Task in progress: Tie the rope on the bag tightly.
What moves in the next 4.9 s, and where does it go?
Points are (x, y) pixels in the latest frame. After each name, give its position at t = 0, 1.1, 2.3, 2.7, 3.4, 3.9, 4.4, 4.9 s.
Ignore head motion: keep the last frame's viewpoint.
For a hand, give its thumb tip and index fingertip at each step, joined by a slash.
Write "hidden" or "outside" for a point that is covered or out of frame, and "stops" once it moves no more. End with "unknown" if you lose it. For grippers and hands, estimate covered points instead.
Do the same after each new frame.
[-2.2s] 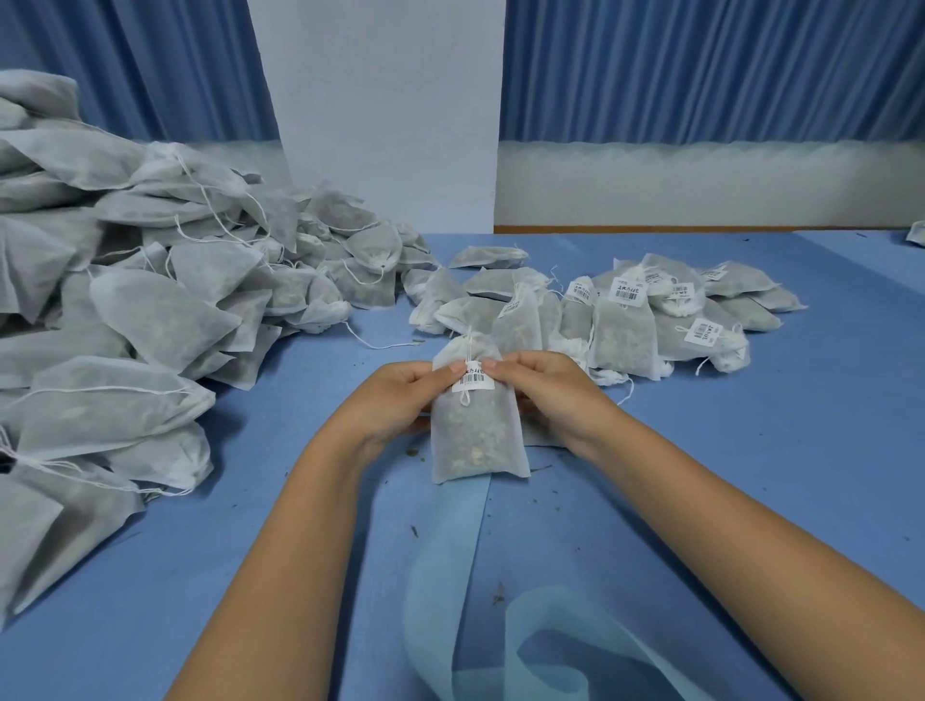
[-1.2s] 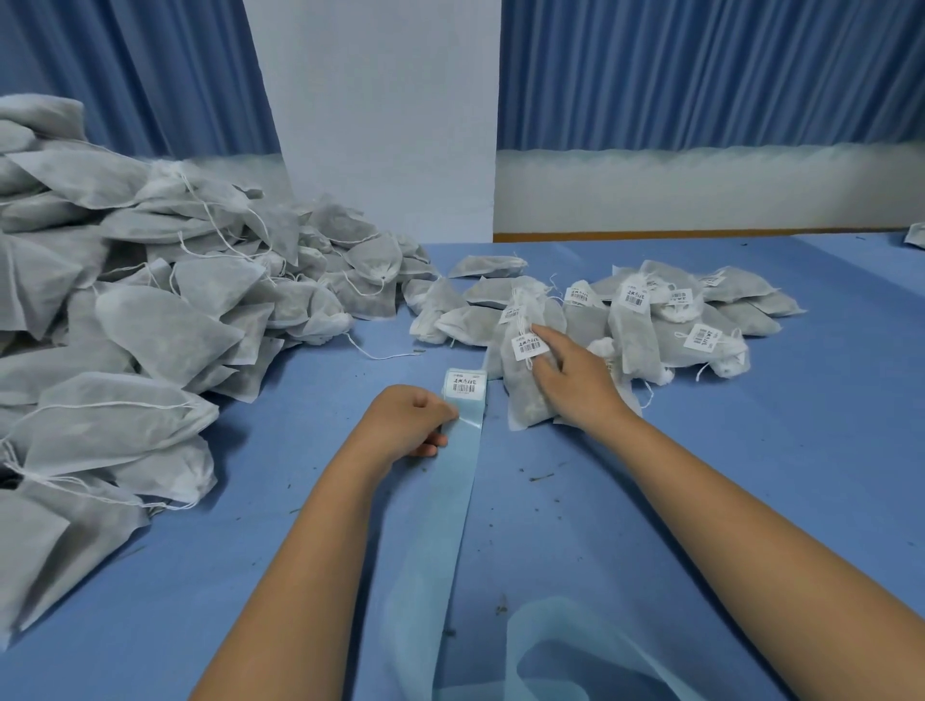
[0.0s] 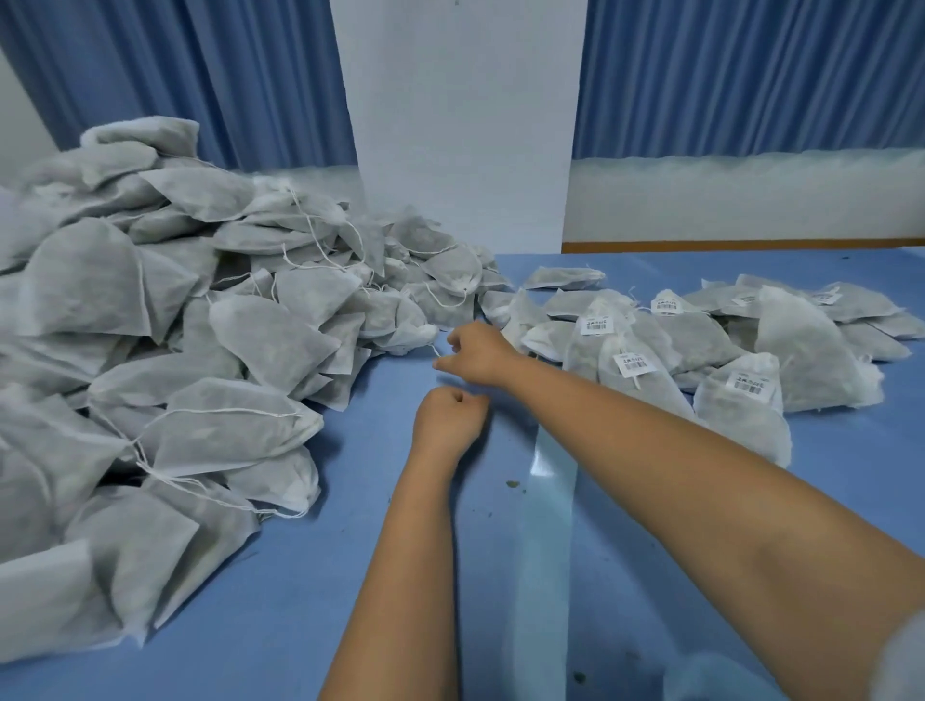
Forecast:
white mesh drawstring bag: (405, 328) (484, 378) (519, 446) (529, 467) (540, 467) (537, 471) stops
left hand: (477, 402)/(474, 418) (503, 387)/(464, 333) (551, 363)/(570, 359) (556, 387)/(576, 406) (560, 379)/(581, 392) (561, 383)/(582, 394) (562, 398)/(577, 411) (559, 391)/(580, 404)
right hand: (438, 364)/(468, 364) (533, 323)/(529, 336) (575, 357)/(562, 357) (556, 374)/(565, 364) (570, 387)/(574, 395) (567, 400)/(581, 377) (566, 396)/(561, 407) (572, 388)/(568, 398)

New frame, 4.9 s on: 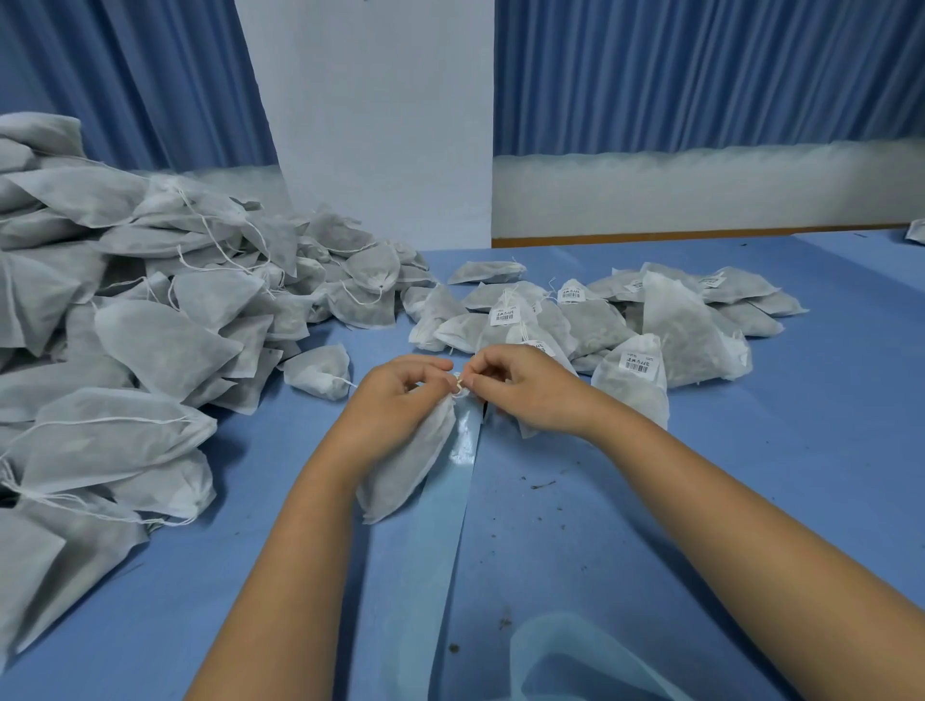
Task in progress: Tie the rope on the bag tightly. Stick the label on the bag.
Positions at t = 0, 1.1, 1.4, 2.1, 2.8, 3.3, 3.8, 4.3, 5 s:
white mesh drawstring bag: (406, 460) (403, 469) (398, 467) (401, 451) (430, 400) (432, 394) (419, 409) stops
left hand: (451, 380)/(467, 391) (470, 388)/(471, 391) (454, 376)/(467, 387) (424, 377)/(439, 387) (418, 327)/(410, 344) (439, 365)/(438, 367) (426, 382)/(428, 392) (434, 388)/(441, 394) (433, 383)/(447, 390)
right hand: (463, 376)/(460, 386) (459, 360)/(458, 364) (485, 332)/(479, 347) (492, 315)/(485, 326) (435, 373)/(435, 378) (454, 371)/(435, 379) (464, 385)/(498, 384) (478, 410)/(486, 384) (474, 407)/(483, 383)

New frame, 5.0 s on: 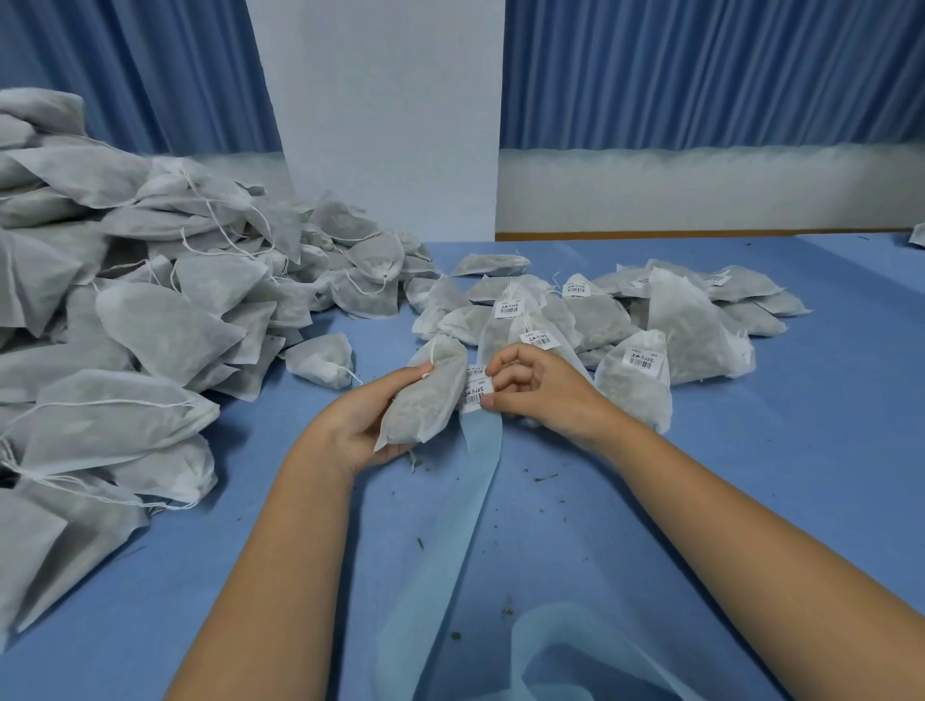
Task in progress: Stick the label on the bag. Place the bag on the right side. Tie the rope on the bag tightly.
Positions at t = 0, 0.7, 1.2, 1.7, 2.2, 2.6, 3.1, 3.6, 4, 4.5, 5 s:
white mesh drawstring bag: (425, 397) (421, 391) (413, 388) (466, 410) (447, 399) (466, 406) (467, 406) (466, 390) (522, 361) (537, 333) (597, 354)
white mesh drawstring bag: (319, 360) (319, 360) (319, 360) (319, 360) (319, 360) (319, 360) (319, 360) (319, 360) (319, 360) (318, 359) (361, 379)
white barcode label: (478, 393) (473, 385) (489, 372) (484, 357) (480, 340) (470, 368) (467, 372) (461, 351) (510, 330) (546, 334) (551, 332)
left hand: (438, 374)/(452, 381) (432, 372)/(445, 371) (424, 368)/(431, 368) (476, 385)/(477, 382) (452, 383)/(439, 396) (472, 389)/(469, 386) (460, 358)/(467, 379) (447, 349)/(460, 361) (405, 337)/(419, 365) (363, 385)/(366, 415) (445, 359)/(439, 393)
right hand: (478, 398)/(487, 374) (486, 386)/(477, 370) (492, 374)/(488, 375) (482, 345)/(498, 308) (491, 333)/(490, 333) (477, 350)/(475, 353) (470, 353)/(490, 337) (466, 351)/(469, 362) (524, 326)/(514, 338) (539, 357)/(549, 344) (507, 352)/(502, 347)

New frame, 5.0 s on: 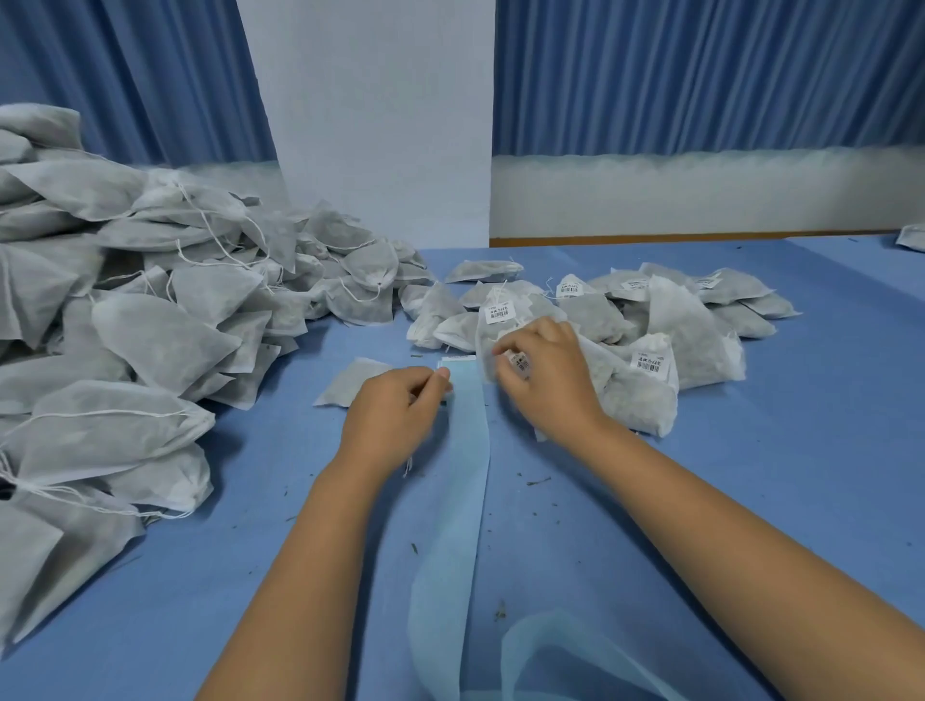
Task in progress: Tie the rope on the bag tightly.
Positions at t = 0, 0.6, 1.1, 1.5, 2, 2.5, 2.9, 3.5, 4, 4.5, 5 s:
white mesh drawstring bag: (354, 386) (343, 395) (359, 404) (426, 403) (424, 415) (422, 419) (422, 424) (423, 425) stops
left hand: (438, 366)/(433, 399) (440, 358)/(436, 402) (448, 385)/(459, 403) (445, 355)/(458, 371) (453, 368)/(464, 378) (438, 367)/(449, 384) (440, 369)/(451, 394) (442, 371)/(451, 388) (447, 370)/(460, 382) (455, 381)/(463, 392) (451, 380)/(458, 379)
right hand: (500, 357)/(495, 353) (448, 373)/(447, 387) (467, 348)/(466, 353) (487, 349)/(482, 344) (467, 349)/(460, 354) (457, 378)/(454, 383) (459, 376)/(460, 384) (453, 382)/(455, 389) (465, 376)/(472, 370) (459, 374)/(447, 374) (460, 382)/(460, 395)

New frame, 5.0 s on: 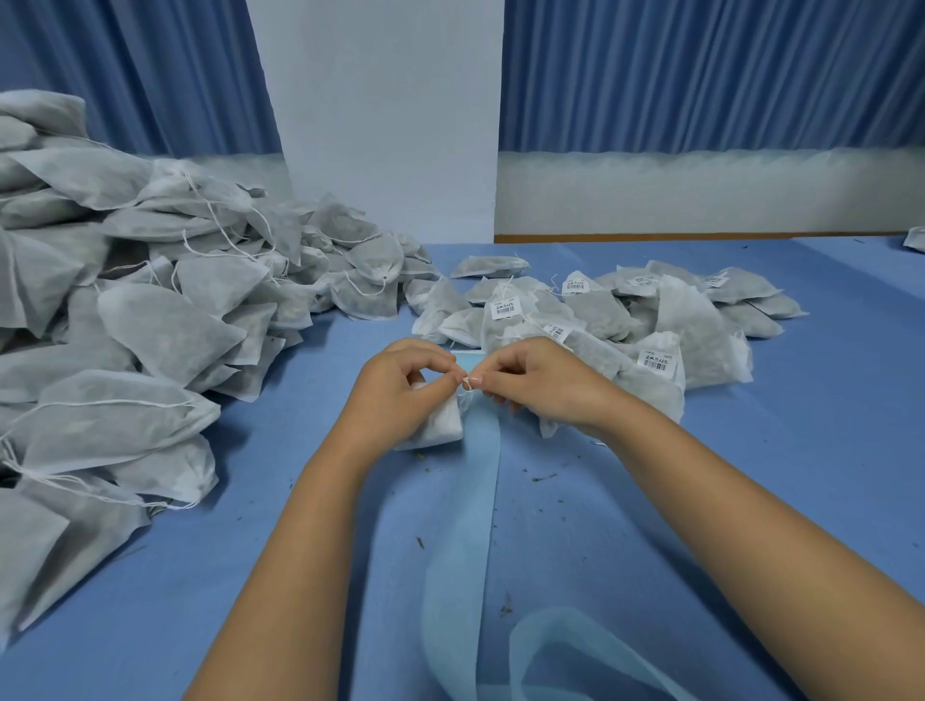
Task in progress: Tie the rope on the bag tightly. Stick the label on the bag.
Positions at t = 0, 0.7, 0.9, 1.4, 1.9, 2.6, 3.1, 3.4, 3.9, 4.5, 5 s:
white mesh drawstring bag: (437, 421) (434, 421) (432, 421) (437, 428) (435, 427) (426, 395) (445, 377) (447, 384) (419, 415) (422, 414) (421, 426)
white barcode label: hidden hidden hidden hidden hidden hidden hidden hidden hidden (467, 375) (472, 395)
left hand: (458, 374)/(465, 374) (457, 365)/(479, 363) (450, 359)/(477, 363) (475, 376)/(468, 367) (467, 369)/(464, 379) (436, 344)/(432, 355) (407, 323)/(420, 327) (435, 353)/(443, 363) (420, 385)/(420, 392) (428, 378)/(433, 380) (436, 390)/(448, 388)
right hand: (467, 377)/(466, 390) (470, 364)/(467, 355) (469, 365)/(460, 358) (468, 353)/(464, 352) (498, 324)/(493, 338) (497, 306)/(490, 314) (448, 363)/(445, 365) (457, 356)/(456, 352) (471, 390)/(497, 381) (472, 423)/(507, 403) (476, 396)/(473, 378)

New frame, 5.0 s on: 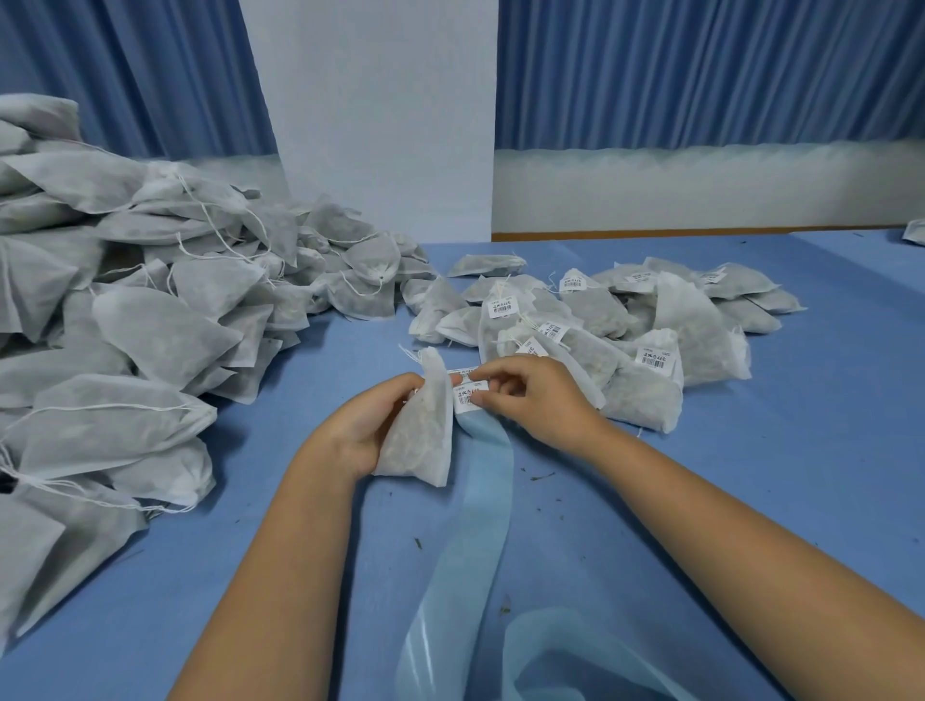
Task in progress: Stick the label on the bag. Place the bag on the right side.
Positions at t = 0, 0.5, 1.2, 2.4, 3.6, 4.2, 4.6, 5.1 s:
white mesh drawstring bag: (419, 426) (418, 419) (416, 415) (471, 395) (467, 392) (458, 396) (458, 394) (523, 308)
white barcode label: (470, 395) (464, 388) (470, 373) (505, 295) (472, 346) (462, 348) (464, 344) (519, 278)
left hand: (434, 390)/(445, 387) (435, 377)/(453, 382) (435, 371)/(460, 375) (480, 375)/(483, 376) (476, 366)/(480, 346) (447, 333)/(468, 347) (442, 331)/(455, 361) (380, 312)/(415, 332)
right hand: (474, 395)/(470, 377) (475, 385)/(468, 369) (475, 380)/(467, 372) (489, 322)/(509, 289) (478, 339)/(478, 339) (459, 344)/(457, 355) (457, 352)/(458, 365) (546, 288)/(528, 270)

